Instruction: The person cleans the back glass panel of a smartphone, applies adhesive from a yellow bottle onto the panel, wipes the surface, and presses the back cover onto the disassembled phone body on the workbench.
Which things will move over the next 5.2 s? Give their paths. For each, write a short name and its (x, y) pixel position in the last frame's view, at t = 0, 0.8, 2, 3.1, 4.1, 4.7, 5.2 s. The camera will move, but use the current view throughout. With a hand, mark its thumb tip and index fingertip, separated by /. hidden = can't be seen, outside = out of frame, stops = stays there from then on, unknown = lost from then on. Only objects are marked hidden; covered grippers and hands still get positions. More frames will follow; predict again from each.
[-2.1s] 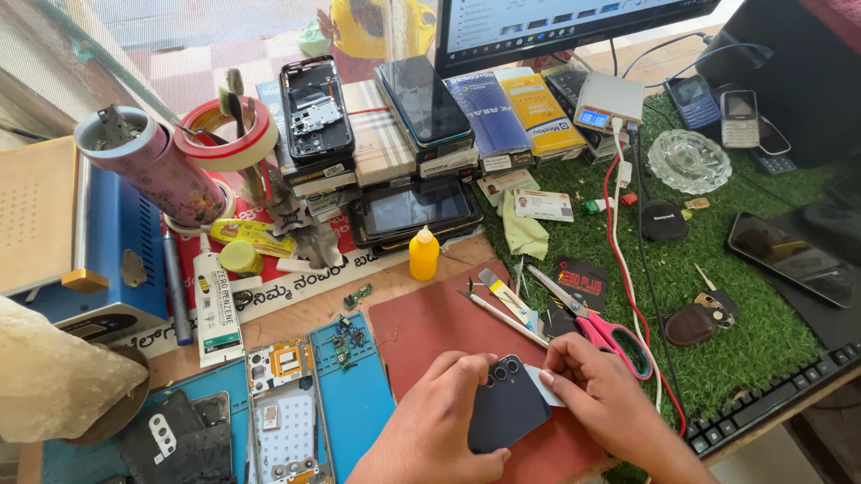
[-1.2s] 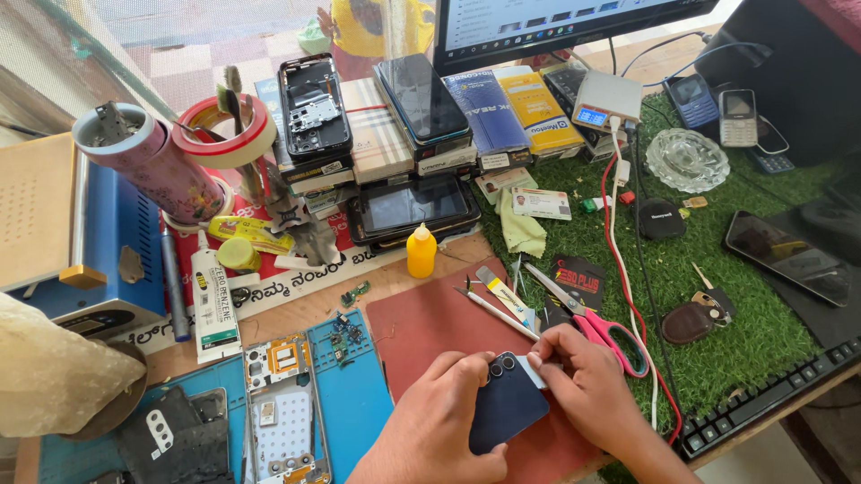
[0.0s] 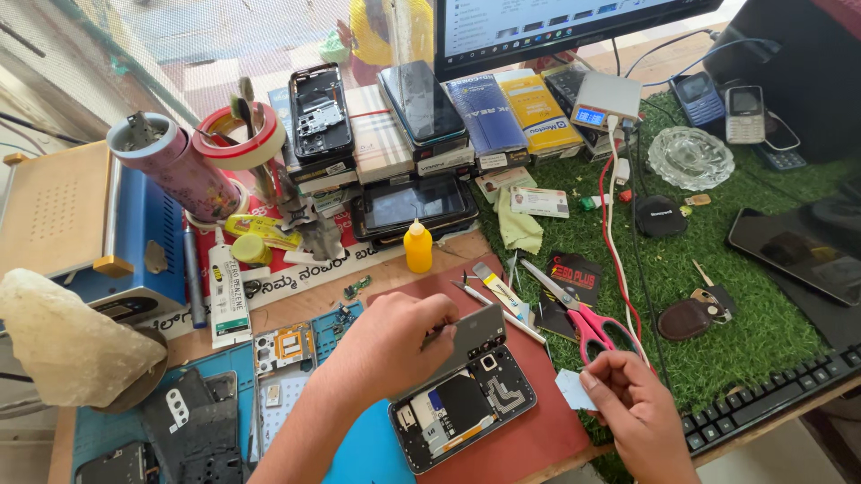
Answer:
dark blue phone back cover: (465, 339) (426, 337) (476, 396) (499, 396) (575, 365) (542, 377) (520, 388)
thin pale plastic pry card: (574, 390) (574, 396) hidden hidden (620, 409) (586, 424) (565, 436)
left hand: (452, 332)/(452, 324) (404, 312)/(410, 306) (441, 398)/(444, 376) (440, 389)/(452, 379) (431, 385)/(424, 359) (480, 414)/(478, 409) (472, 415)/(470, 421)
right hand: (589, 380)/(590, 373) (592, 387)/(592, 378) (522, 420)/(520, 409) (547, 400)/(538, 400) (625, 384)/(609, 372) (588, 402)/(575, 391) (568, 414)/(554, 408)

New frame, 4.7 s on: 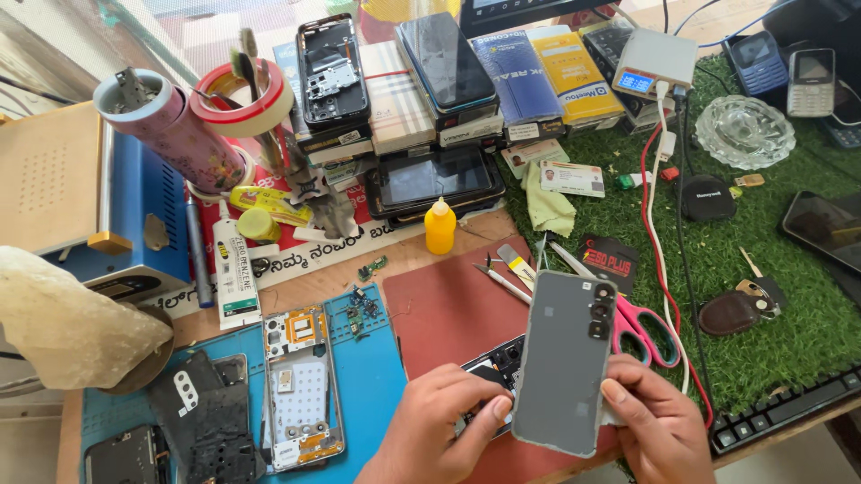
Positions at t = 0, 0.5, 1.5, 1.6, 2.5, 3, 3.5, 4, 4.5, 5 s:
dark blue phone back cover: (564, 363) (543, 376) (538, 383) (538, 383) (524, 378) (518, 370) (514, 368) (517, 365) (529, 366) (552, 349)
thin pale plastic pry card: (609, 414) (587, 427) (587, 433) (586, 435) (581, 419) (617, 380) (605, 381) (598, 378) stops
left hand: (504, 406)/(501, 401) (494, 406)/(491, 410) (489, 413)/(488, 418) (490, 412)/(489, 424) (485, 395)/(490, 407) (478, 389)/(485, 399) (472, 385)/(482, 395) (476, 387)/(484, 395) (487, 396)/(500, 398) (482, 395)/(491, 377)
right hand: (613, 392)/(600, 379) (592, 404)/(577, 396) (591, 406)/(575, 399) (590, 406)/(573, 401) (590, 405)/(571, 394) (626, 382)/(625, 362) (616, 385)/(620, 364) (610, 395)/(598, 373) (569, 414)/(555, 396) (598, 400)/(583, 377)

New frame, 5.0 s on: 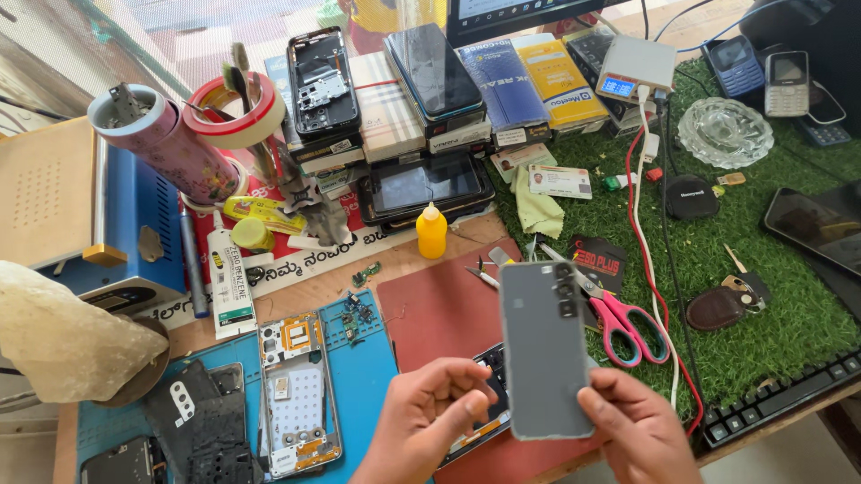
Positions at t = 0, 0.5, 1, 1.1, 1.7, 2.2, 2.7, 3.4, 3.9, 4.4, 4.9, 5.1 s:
dark blue phone back cover: (546, 350) (503, 360) (500, 353) (501, 345) (465, 365) (466, 364) (481, 367) (661, 288) (649, 286) (643, 284) (453, 332) (415, 316)
left hand: (477, 396)/(486, 378) (480, 397)/(480, 383) (477, 391)/(475, 374) (481, 387)/(462, 363) (481, 401)/(493, 410) (476, 394)/(488, 413) (478, 393)/(495, 385) (512, 439)/(468, 343) (503, 443)/(478, 347) (503, 433)/(464, 341) (448, 342)/(461, 332) (408, 325)/(422, 312)
right hand: (593, 399)/(577, 377) (566, 419)/(537, 394) (553, 425)/(536, 391) (550, 422)/(538, 385) (513, 445)/(531, 418) (546, 420)/(559, 392) (553, 426)/(552, 382) (709, 351)/(718, 320) (702, 357)/(711, 323) (697, 342)/(701, 310) (579, 372)/(575, 347) (580, 300)/(575, 283)

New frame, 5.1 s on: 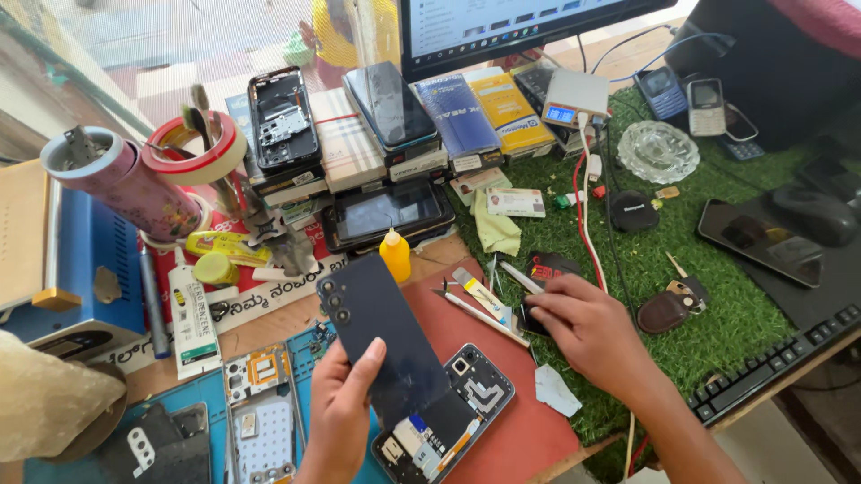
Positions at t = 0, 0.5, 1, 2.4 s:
right hand: (540, 313)/(534, 297) (529, 306)/(528, 296) (539, 303)/(530, 285) (536, 359)/(545, 345)

